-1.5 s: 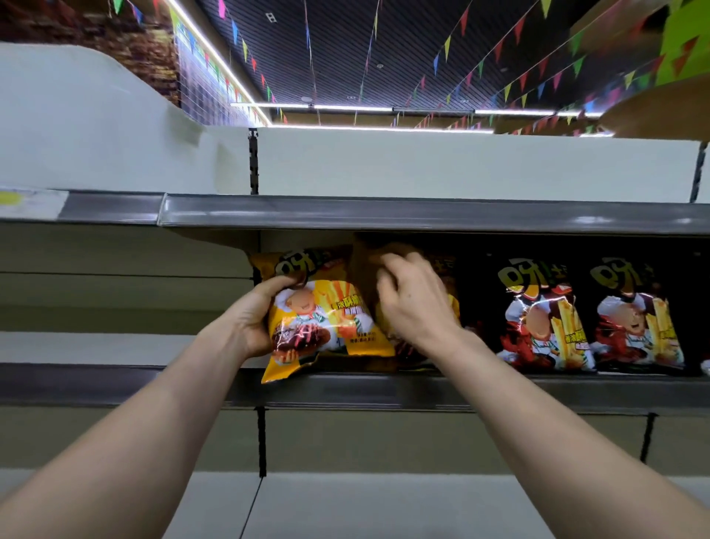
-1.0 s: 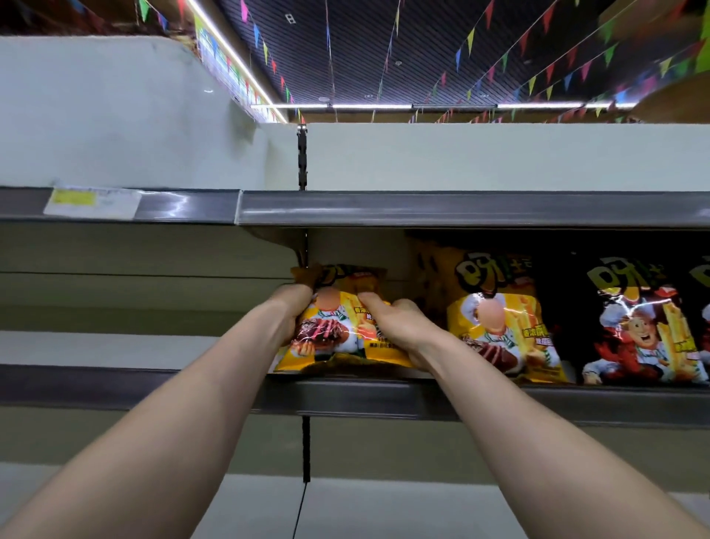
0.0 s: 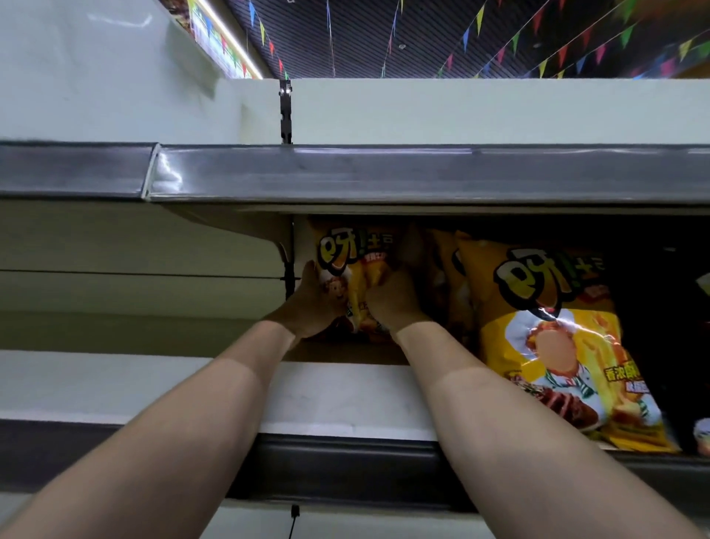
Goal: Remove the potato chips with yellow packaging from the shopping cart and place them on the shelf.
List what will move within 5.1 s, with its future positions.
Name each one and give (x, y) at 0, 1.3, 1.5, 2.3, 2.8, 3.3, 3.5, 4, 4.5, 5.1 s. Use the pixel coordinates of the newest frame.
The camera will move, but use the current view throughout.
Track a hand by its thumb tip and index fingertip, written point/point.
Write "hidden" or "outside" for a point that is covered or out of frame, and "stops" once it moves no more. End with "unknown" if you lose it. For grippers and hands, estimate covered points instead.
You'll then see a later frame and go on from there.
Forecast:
left hand: (363, 307)/(335, 262) (179, 328)/(158, 293) (47, 419)/(19, 362) unknown
right hand: (364, 280)/(382, 268) (225, 349)/(226, 341) (102, 433)/(106, 408) unknown

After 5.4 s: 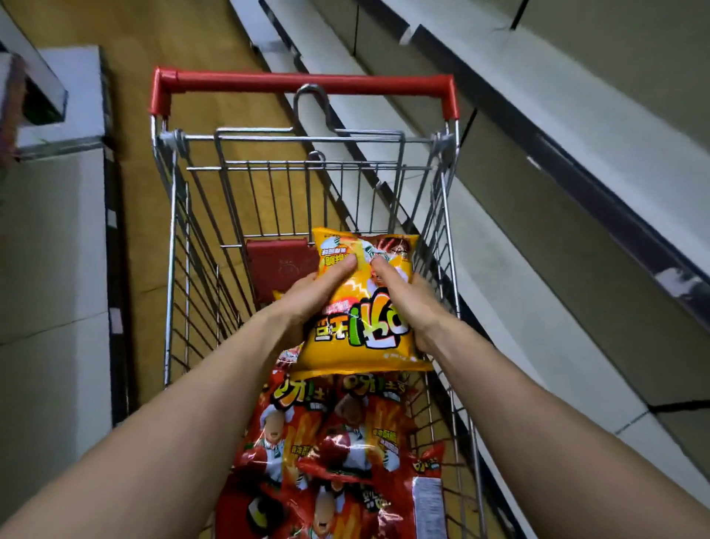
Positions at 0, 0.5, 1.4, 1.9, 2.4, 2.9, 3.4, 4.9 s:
yellow potato chip bag: (362, 303) (540, 243) hidden hidden hidden hidden hidden hidden
left hand: (364, 258)/(355, 280) (653, 236)/(571, 277) unknown
right hand: (367, 248)/(373, 272) (661, 141)/(584, 203) unknown

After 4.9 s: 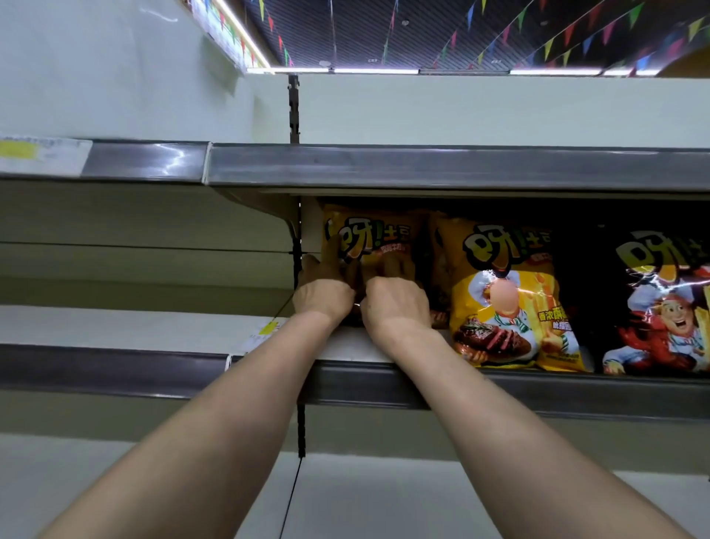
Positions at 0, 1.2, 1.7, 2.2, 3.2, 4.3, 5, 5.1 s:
yellow potato chip bag: (372, 261) (414, 306) stops
yellow potato chip bag: hidden hidden outside outside outside outside (97, 450) (165, 416)
left hand: (358, 262)/(339, 233) outside unknown
right hand: (372, 294)/(370, 291) outside unknown

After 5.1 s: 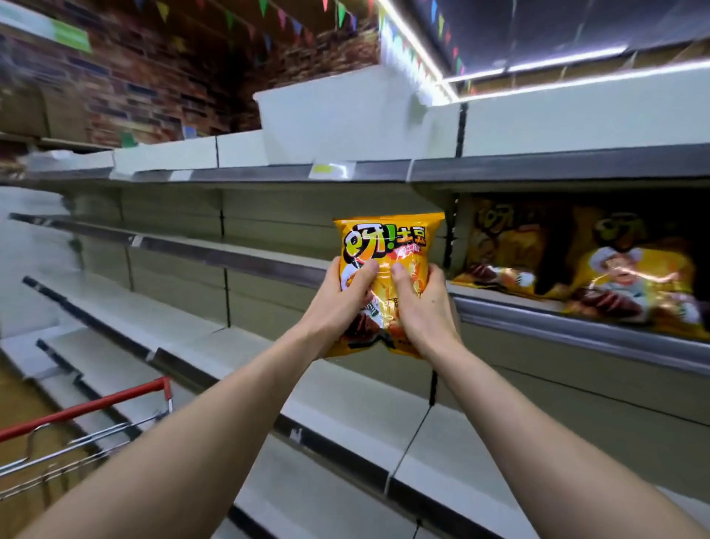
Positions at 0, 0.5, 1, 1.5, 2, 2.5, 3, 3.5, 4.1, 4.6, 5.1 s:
yellow potato chip bag: (383, 283) (471, 260) (509, 250) (512, 250) (507, 251) (516, 249) (510, 253) (511, 250) (511, 250) hidden hidden
left hand: (378, 264)/(370, 265) (468, 221)/(452, 235) (502, 221)/(480, 236) (500, 231)/(483, 249) (488, 225)/(474, 252) (501, 224)/(489, 244) (547, 262)/(526, 245) (513, 249)/(505, 232) (427, 282)/(422, 264) (175, 418)/(172, 399) outside
right hand: (398, 257)/(416, 264) (499, 225)/(512, 248) (530, 228)/(543, 244) (530, 241)/(553, 240) (505, 248)/(531, 227) (494, 256)/(519, 236) (565, 301)/(581, 275) (524, 271)/(527, 245) (452, 303)/(445, 282) (193, 434)/(189, 412) outside

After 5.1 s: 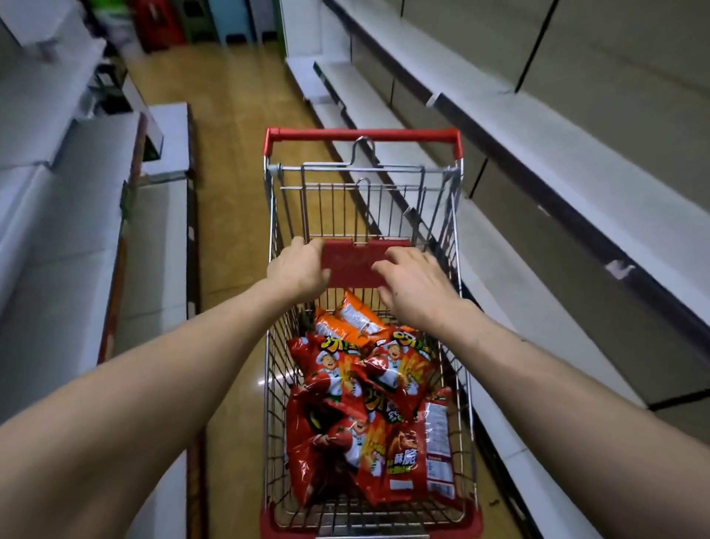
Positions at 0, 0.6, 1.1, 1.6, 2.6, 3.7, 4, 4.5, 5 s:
red tomato chip bag: (397, 365) (397, 365) (396, 362) (364, 319) (379, 305) outside outside outside hidden
red tomato chip bag: (333, 372) (333, 372) (333, 372) (333, 372) (340, 330) outside outside outside outside
left hand: (332, 268)/(324, 242) (363, 316)/(355, 302) (405, 345)/(378, 352) (369, 306)/(366, 324) (369, 308)/(353, 333) outside outside outside outside
right hand: (377, 282)/(374, 262) (381, 313)/(381, 302) (396, 346)/(427, 350) (370, 298)/(393, 319) (386, 288)/(393, 299) outside outside unknown

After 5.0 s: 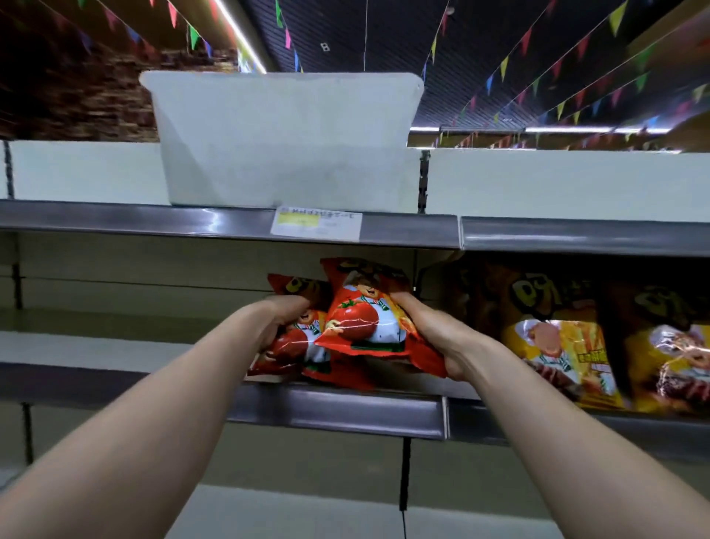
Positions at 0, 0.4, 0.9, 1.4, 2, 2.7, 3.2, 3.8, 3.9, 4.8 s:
red tomato chip bag: (375, 315) (391, 310) (381, 327) (377, 334) (378, 324) (368, 307) (369, 315) (369, 311) (370, 311) (374, 308)
red tomato chip bag: (302, 333) (330, 325) (344, 292) (358, 263) hidden hidden hidden hidden hidden hidden
left hand: (325, 300)/(321, 327) (344, 286)/(340, 303) unknown
right hand: (384, 293)/(375, 324) (399, 288)/(393, 319) (391, 327)/(393, 344) (386, 328)/(388, 347) (389, 323)/(388, 338) (393, 253)/(387, 272) (395, 250)/(394, 260) (393, 253)/(407, 259) (388, 277)/(402, 283) (382, 287)/(414, 269)

